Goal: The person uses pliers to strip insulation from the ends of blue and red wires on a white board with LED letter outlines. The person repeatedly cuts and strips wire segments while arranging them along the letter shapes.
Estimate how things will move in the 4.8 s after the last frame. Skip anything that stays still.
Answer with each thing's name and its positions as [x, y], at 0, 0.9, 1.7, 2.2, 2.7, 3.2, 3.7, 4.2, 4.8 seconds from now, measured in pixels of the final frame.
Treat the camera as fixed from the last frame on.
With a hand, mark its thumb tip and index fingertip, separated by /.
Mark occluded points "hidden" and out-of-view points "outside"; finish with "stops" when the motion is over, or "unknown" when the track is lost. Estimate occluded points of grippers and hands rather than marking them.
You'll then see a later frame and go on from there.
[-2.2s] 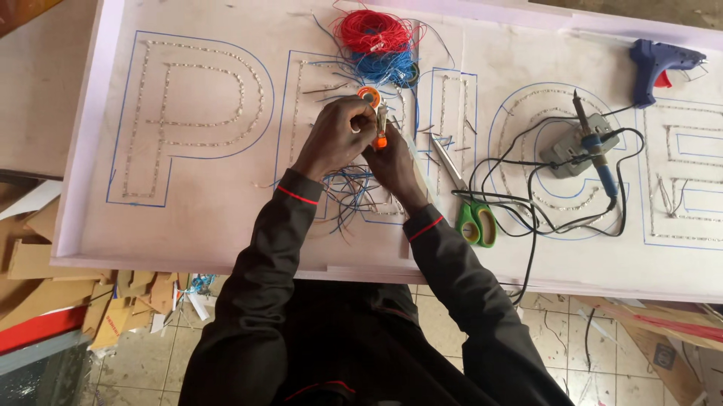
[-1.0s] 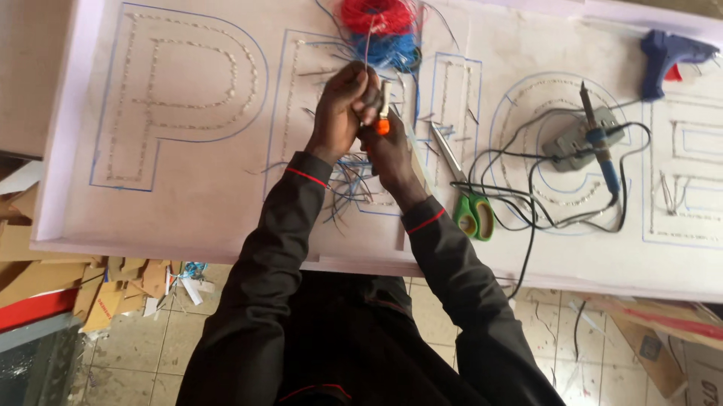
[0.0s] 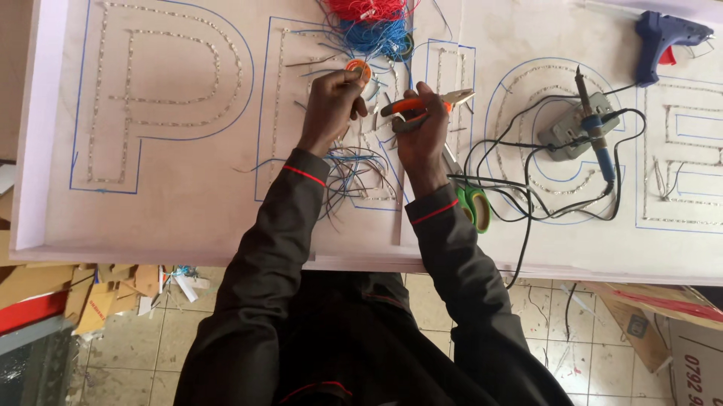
orange-handled pliers: [435, 106] [422, 109] [412, 101] [409, 106] [416, 104] [454, 100] [390, 108] [363, 113] [360, 125]
short blue wire segment: [359, 74] [322, 45] stops
short blue wire segment: outside outside [363, 71] [373, 97] [376, 97] [355, 93] [373, 89] [346, 81] [306, 84]
left hand: [361, 82]/[372, 79] [297, 19]/outside [362, 59]/[362, 57] [371, 94]/[375, 92] [375, 103]/[382, 104] [355, 95]/[361, 97] [374, 83]/[379, 82] [344, 76]/[345, 79] [296, 50]/[303, 58]
right hand: [423, 90]/[421, 90] [399, 116]/[403, 95] [389, 101]/[389, 101] [386, 95]/[383, 89] [381, 99]/[381, 99] [432, 84]/[433, 83] [366, 121]/[370, 87] [356, 114]/[360, 92] [341, 126]/[345, 109]

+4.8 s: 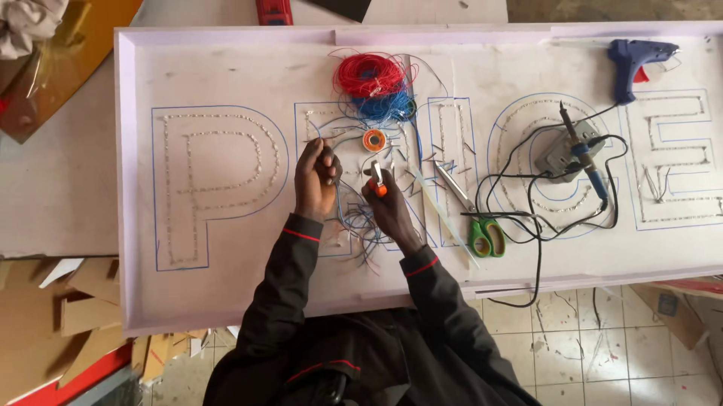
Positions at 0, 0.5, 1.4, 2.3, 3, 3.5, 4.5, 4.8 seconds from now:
orange-handled pliers: [380, 186] [344, 201] [337, 195] [361, 198] [361, 201] [360, 196] [345, 178] [353, 177]
short blue wire segment: [337, 171] [291, 171] [291, 181] [310, 203] [304, 206] [327, 190] [310, 121] [315, 137]
left hand: [322, 140]/[328, 144] [269, 148]/[276, 147] [272, 162]/[279, 164] [343, 189]/[342, 182] [341, 197]/[336, 196] [338, 184]/[346, 177] [311, 147]/[320, 149] [320, 140]/[328, 143]
right hand: [364, 190]/[365, 174] [347, 208]/[336, 179] [326, 190]/[334, 184] [343, 201]/[345, 184] [341, 202]/[344, 185] [339, 200]/[343, 197] [332, 186]/[332, 175] [340, 180]/[341, 174]

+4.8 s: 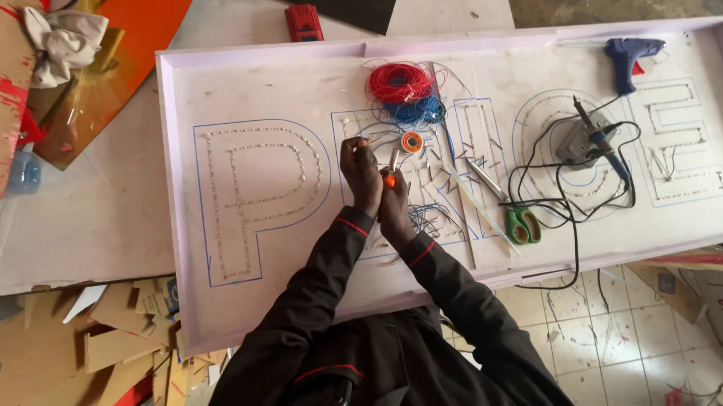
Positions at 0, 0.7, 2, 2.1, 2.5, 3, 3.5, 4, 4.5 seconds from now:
orange-handled pliers: [390, 176] [429, 172] [444, 182] [446, 181] [445, 182] [444, 186] [429, 187] [420, 187] [414, 178]
short blue wire segment: hidden hidden hidden hidden [390, 131] [383, 185] [378, 184] [384, 189] [385, 187]
left hand: [366, 141]/[373, 143] [363, 146]/[368, 147] [376, 152]/[379, 157] [392, 166]/[382, 172] [383, 135]/[386, 133] [384, 173]/[385, 168] [373, 173]/[373, 169] [381, 177]/[381, 174] [385, 184]/[386, 181]
right hand: [377, 180]/[378, 174] [414, 175]/[422, 167] [426, 183]/[420, 176] [428, 185]/[429, 169] [429, 184]/[427, 174] [424, 184]/[426, 169] [408, 196]/[411, 171] [408, 196]/[407, 171] [401, 189]/[395, 168]

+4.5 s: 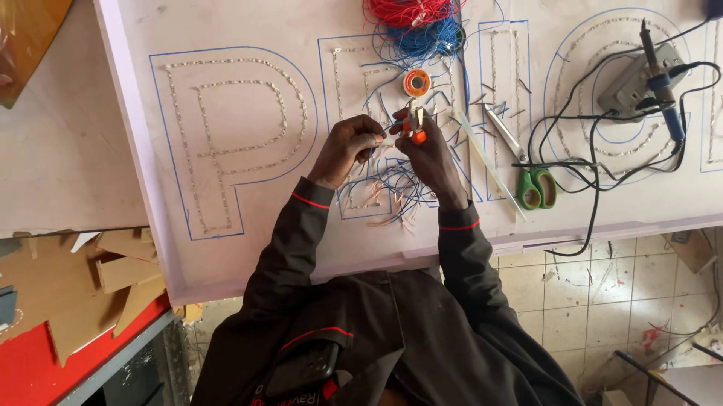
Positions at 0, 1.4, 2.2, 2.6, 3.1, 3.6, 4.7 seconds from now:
orange-handled pliers: [416, 131] [400, 138] [402, 137] [408, 135] [407, 141] [400, 143] [420, 130]
short blue wire segment: [381, 141] [391, 125] [389, 128] [393, 124] [363, 107] [339, 89] [329, 89]
left hand: [380, 138]/[383, 134] [386, 132]/[390, 132] [389, 132]/[392, 128] [396, 141]/[398, 145] [381, 109]/[392, 106] [357, 92]/[367, 92] [340, 95]/[352, 105]
right hand: [399, 145]/[395, 118] [385, 138]/[388, 119] [387, 137]/[391, 117] [393, 143]/[393, 130] [378, 153]/[383, 144] [378, 145]/[381, 141] [402, 139]/[405, 113]

